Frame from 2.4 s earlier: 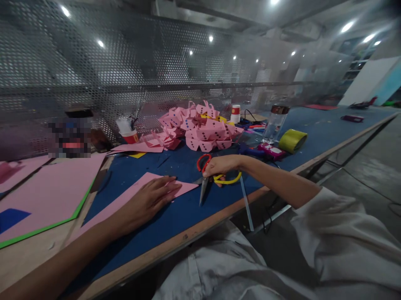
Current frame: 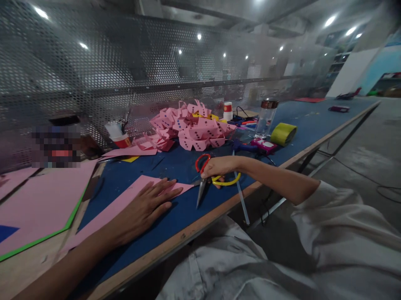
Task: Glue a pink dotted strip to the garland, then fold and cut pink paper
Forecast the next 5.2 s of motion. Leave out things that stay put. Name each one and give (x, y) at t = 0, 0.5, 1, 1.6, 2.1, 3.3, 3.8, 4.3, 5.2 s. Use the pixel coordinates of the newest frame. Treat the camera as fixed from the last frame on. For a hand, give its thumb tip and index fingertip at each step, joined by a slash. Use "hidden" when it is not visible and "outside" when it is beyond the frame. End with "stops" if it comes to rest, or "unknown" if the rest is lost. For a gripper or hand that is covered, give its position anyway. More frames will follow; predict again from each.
scissors with red and yellow handles: (206, 178) (205, 174) (204, 177) (205, 177) (203, 179) (203, 177) (200, 180) (199, 182) (196, 182)
folded pink paper sheet: (139, 195) (138, 196) (137, 196) (139, 197) (144, 195) (148, 197) (148, 198) stops
left hand: (171, 205)/(182, 188) (172, 202)/(182, 185) (173, 205)/(183, 186) (174, 205)/(183, 185) (157, 199)/(168, 184) (156, 194)/(163, 179) (157, 197)/(165, 183) stops
right hand: (201, 178)/(211, 183) (200, 175)/(210, 178) (199, 177)/(208, 182) (200, 177)/(209, 183) (198, 177)/(207, 183) (198, 178)/(209, 181) (194, 180)/(204, 185) stops

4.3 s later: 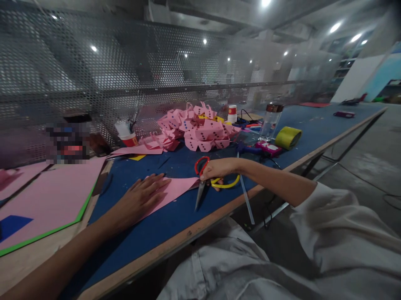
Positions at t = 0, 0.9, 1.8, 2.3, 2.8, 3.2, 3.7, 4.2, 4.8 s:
scissors with red and yellow handles: (204, 181) (201, 181) (203, 178) (199, 181) (196, 182) (199, 182) (195, 183) stops
right hand: (198, 181)/(211, 186) (197, 180)/(208, 185) (197, 179)/(208, 183) (194, 181)/(204, 186) (192, 183)/(204, 187) (195, 182)/(206, 187) (190, 184)/(201, 189) stops

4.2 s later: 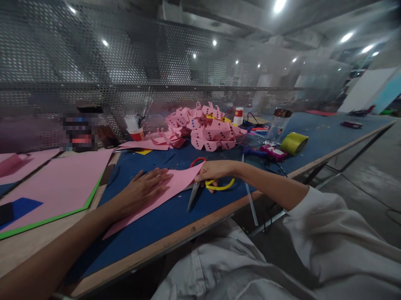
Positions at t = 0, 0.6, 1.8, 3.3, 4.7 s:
scissors with red and yellow handles: (199, 182) (199, 182) (194, 186) (191, 187) (185, 189)
right hand: (194, 182)/(204, 188) (194, 181)/(204, 188) (190, 185)/(204, 187) (186, 186)/(199, 189) (179, 191)/(195, 192)

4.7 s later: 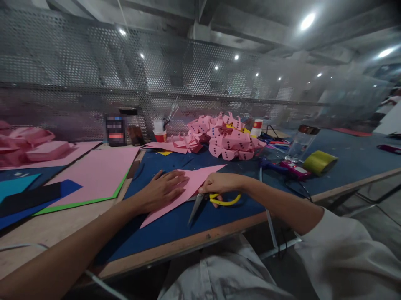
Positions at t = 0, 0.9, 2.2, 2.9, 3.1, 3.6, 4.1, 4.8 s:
scissors with red and yellow handles: (202, 194) (201, 194) (199, 197) (194, 198) stops
left hand: (183, 189)/(190, 181) (185, 188)/(192, 179) (183, 188)/(189, 178) (180, 192)/(186, 179) (180, 192)/(186, 179) (180, 191)/(186, 176) (180, 194)/(184, 180) (169, 210)/(180, 180)
right hand: (197, 195)/(211, 198) (196, 195)/(210, 198) (195, 197)/(209, 201) (191, 199)/(206, 202) stops

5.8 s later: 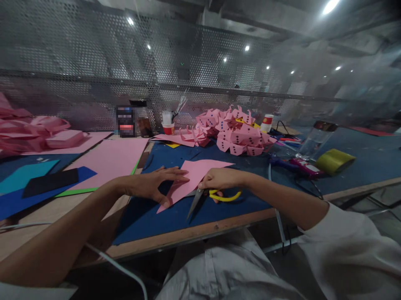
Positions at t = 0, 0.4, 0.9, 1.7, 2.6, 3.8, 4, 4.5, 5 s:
left hand: (172, 208)/(188, 180) (172, 207)/(189, 181) (171, 208)/(188, 180) (169, 208)/(188, 179) (182, 189)/(189, 171) (168, 202)/(179, 184) (167, 205)/(180, 183) (164, 208)/(180, 184) (163, 210)/(180, 183)

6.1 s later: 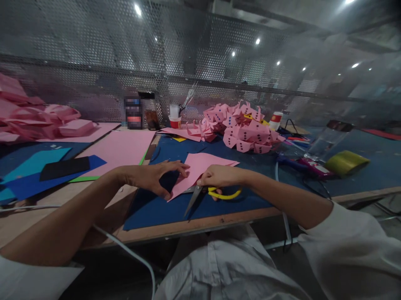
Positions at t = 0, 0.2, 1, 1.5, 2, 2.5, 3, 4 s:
left hand: (169, 201)/(185, 177) (169, 201)/(185, 177) (174, 191)/(186, 177) (183, 186)/(191, 172) (184, 188)/(190, 172) (181, 188)/(190, 173) stops

